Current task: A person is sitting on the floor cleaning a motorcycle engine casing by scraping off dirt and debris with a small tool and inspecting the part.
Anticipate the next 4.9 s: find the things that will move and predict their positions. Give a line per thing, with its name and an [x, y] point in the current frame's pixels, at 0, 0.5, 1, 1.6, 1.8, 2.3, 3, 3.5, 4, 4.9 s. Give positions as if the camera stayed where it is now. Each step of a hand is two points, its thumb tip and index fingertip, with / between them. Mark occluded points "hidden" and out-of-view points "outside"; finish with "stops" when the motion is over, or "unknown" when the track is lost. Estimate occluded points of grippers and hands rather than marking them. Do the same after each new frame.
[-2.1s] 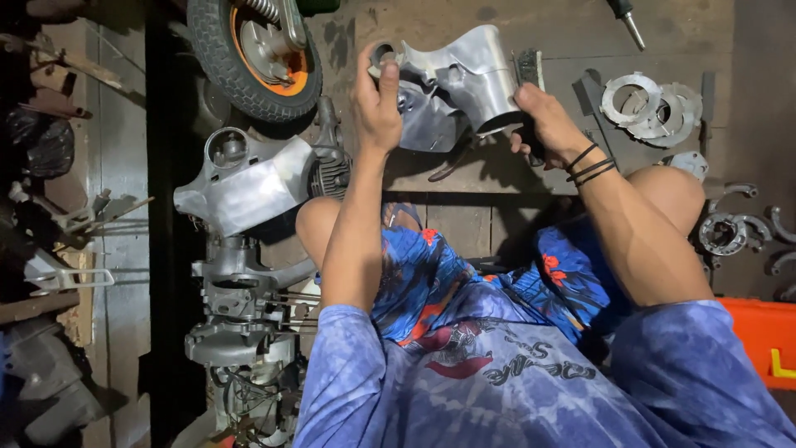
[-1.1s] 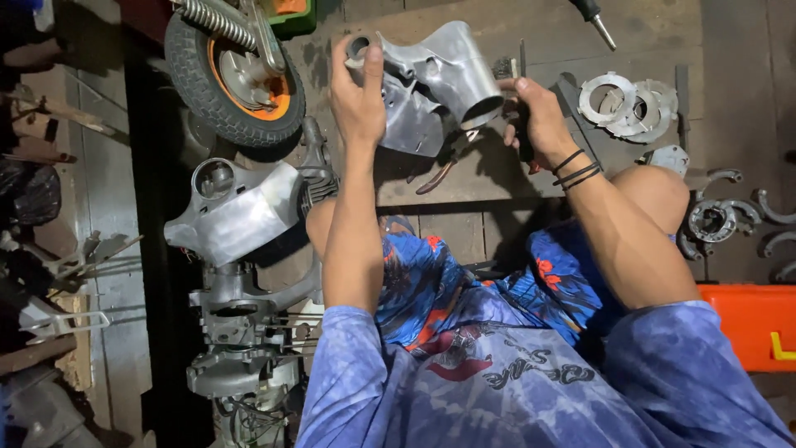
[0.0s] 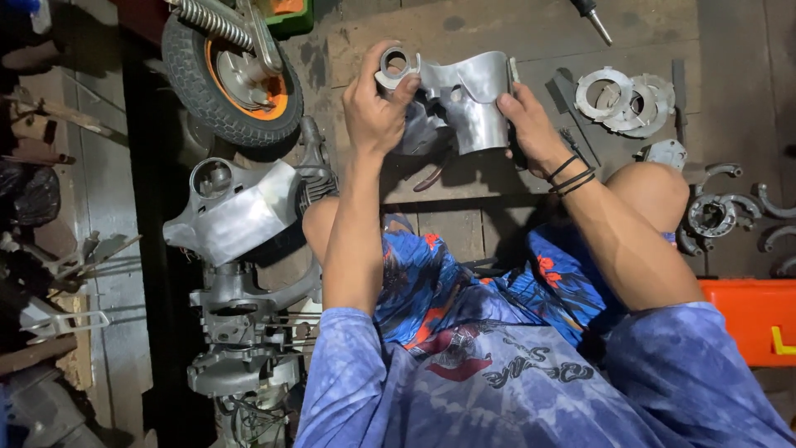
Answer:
polished aluminium engine casing: [445, 97] [447, 100] [451, 98] [453, 95] [452, 92] [474, 75] [501, 61] [501, 60] [502, 60] [494, 48]
thin metal file with dark handle: [511, 82] [513, 82] [522, 82] [532, 76] [533, 71] [548, 48] [563, 36] [565, 32] [563, 32] [557, 48]
left hand: [421, 77]/[397, 45] [431, 82]/[402, 45] [389, 85]/[394, 37] [375, 65]/[389, 29] [381, 62]/[378, 30] [370, 62]/[387, 73] [432, 66]/[447, 45] [440, 68]/[442, 47] [435, 65]/[442, 47] [480, 101]/[451, 126]
right hand: [505, 98]/[498, 85] [499, 110]/[507, 77] [502, 105]/[514, 66] [511, 93]/[524, 59] [512, 89]/[524, 55] [538, 67]/[535, 48] [570, 48]/[548, 51] stops

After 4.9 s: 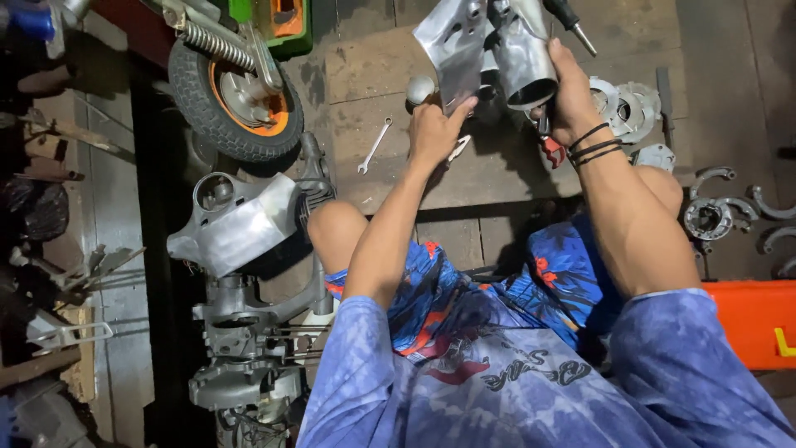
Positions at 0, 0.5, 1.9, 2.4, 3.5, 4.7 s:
polished aluminium engine casing: [483, 50] [442, 45] [416, 68] [402, 78] [401, 90] [417, 75]
thin metal file with dark handle: [544, 47] [542, 55] [527, 81] [524, 86] [536, 85] [515, 114]
left hand: [472, 102]/[445, 128] [421, 79]/[425, 75] [349, 68]/[394, 43] [336, 111]/[370, 90] [334, 170]/[355, 151] [401, 86]/[431, 65]
right hand: [558, 43]/[536, 49] [523, 73]/[529, 58] [507, 128]/[506, 95] [508, 134]/[504, 102] [511, 112]/[511, 85] [485, 150]/[489, 110]

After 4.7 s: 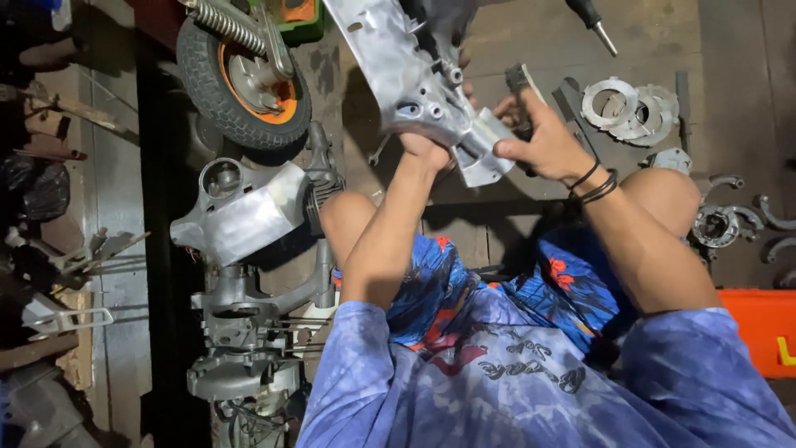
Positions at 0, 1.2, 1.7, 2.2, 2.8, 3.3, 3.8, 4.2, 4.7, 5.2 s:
polished aluminium engine casing: [425, 72] [400, 75] [389, 75] [377, 69] [381, 68] [372, 64] [373, 66] stops
thin metal file with dark handle: [522, 115] [453, 127] [445, 122] [439, 118] [439, 117] [434, 110] [432, 112] [434, 114] [431, 113] [434, 119]
left hand: [408, 83]/[440, 63] [390, 77]/[416, 55] [384, 76]/[410, 55] [384, 81]/[410, 59] [384, 82]/[408, 60] [381, 83]/[404, 60] [381, 86]/[405, 64] [387, 89]/[408, 67] [383, 88]/[404, 66] [381, 87]/[403, 66]
right hand: [491, 150]/[496, 110] [497, 159]/[470, 132] [489, 154]/[464, 127] [484, 153]/[454, 122] [483, 150]/[455, 122] [477, 144]/[451, 113] [474, 144]/[448, 116] [477, 145]/[447, 116] [474, 141]/[453, 112] [475, 148]/[450, 122]

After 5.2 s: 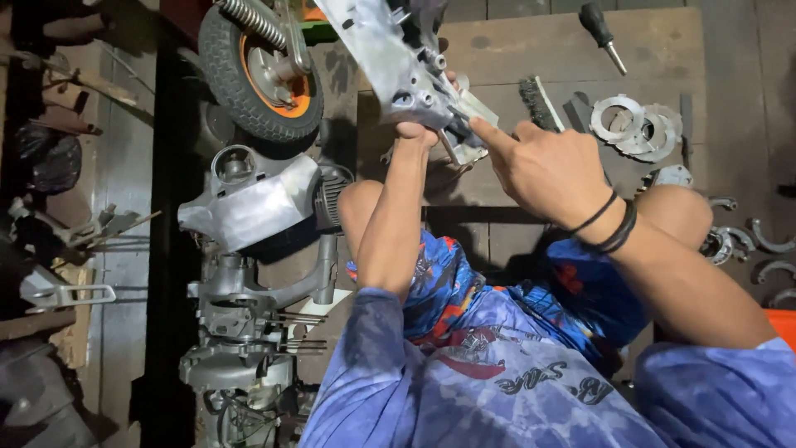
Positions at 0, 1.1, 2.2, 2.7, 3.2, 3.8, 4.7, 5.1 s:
polished aluminium engine casing: [403, 62] [392, 69] [394, 63] [407, 65] [415, 64] [424, 64] stops
thin metal file with dark handle: [461, 115] [453, 118] [449, 101] [458, 105] [462, 101] [460, 92] stops
right hand: [501, 147]/[477, 119] [495, 150]/[468, 121] [485, 137]/[464, 106] [498, 140]/[471, 107] [498, 136]/[478, 107] [487, 127]/[477, 93] [489, 135]/[483, 94] [485, 136]/[480, 97]

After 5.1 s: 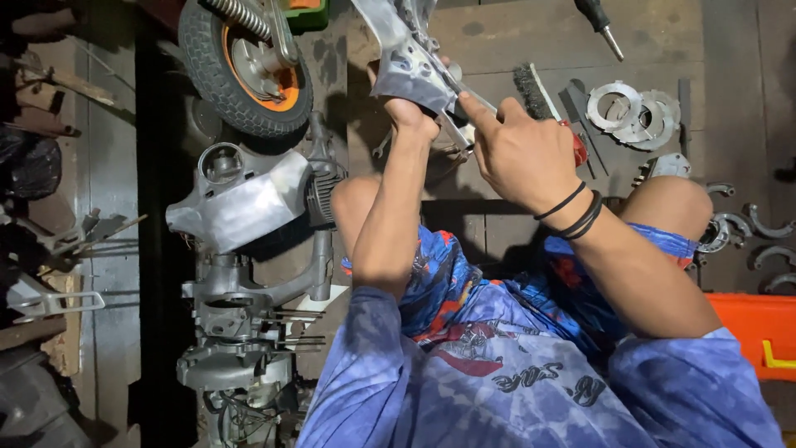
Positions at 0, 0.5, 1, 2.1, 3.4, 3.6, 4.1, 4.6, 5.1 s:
polished aluminium engine casing: [413, 56] [407, 54] [404, 56] [404, 55] [409, 50] [417, 51] [403, 52] [413, 61] [450, 47]
thin metal file with dark handle: [453, 87] [460, 83] [454, 82] [444, 83] [453, 82] [455, 84] [493, 69] [492, 109] [553, 97]
left hand: [374, 65]/[409, 40] [391, 70]/[408, 46] [382, 62]/[410, 35] [386, 68]/[410, 40] [400, 74]/[419, 49] [400, 70]/[429, 49] [375, 60]/[412, 39] [376, 52]/[425, 28] [370, 62]/[401, 43]
right hand: [477, 131]/[471, 92] [485, 127]/[477, 91] [483, 127]/[474, 90] [461, 124]/[460, 85] [479, 123]/[469, 88] [484, 127]/[473, 88] [502, 106]/[506, 91] [463, 152]/[472, 112] [510, 147]/[533, 92]

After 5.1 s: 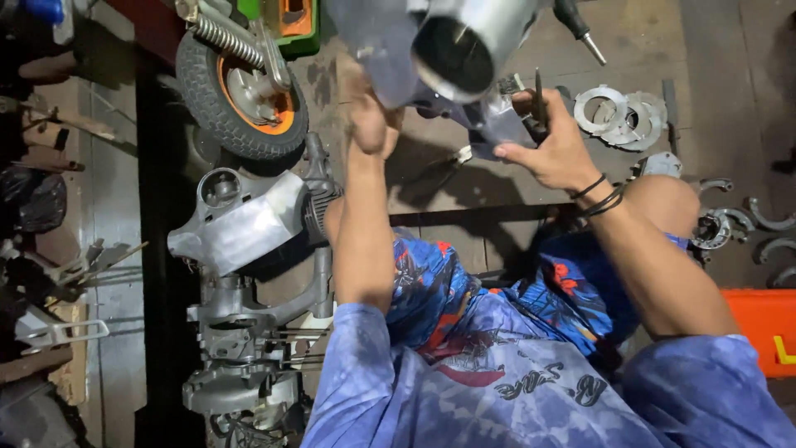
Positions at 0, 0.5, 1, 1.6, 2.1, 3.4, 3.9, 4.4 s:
polished aluminium engine casing: [435, 60] [444, 74] [453, 79] [452, 76] [452, 77] [457, 77] [456, 79] [456, 72]
thin metal file with dark handle: [539, 102] [516, 114] [524, 130] [499, 137] [487, 134] stops
left hand: [359, 79]/[389, 59] [420, 65]/[433, 73] [439, 85]/[442, 96] [437, 79]/[443, 100] [444, 86]/[443, 94] stops
right hand: [500, 152]/[519, 99] [506, 142]/[516, 116] [524, 142]/[529, 123] [519, 148]/[510, 140] [508, 148]/[504, 142] [499, 153]/[497, 144] [496, 156]/[496, 146] [489, 156]/[492, 140]

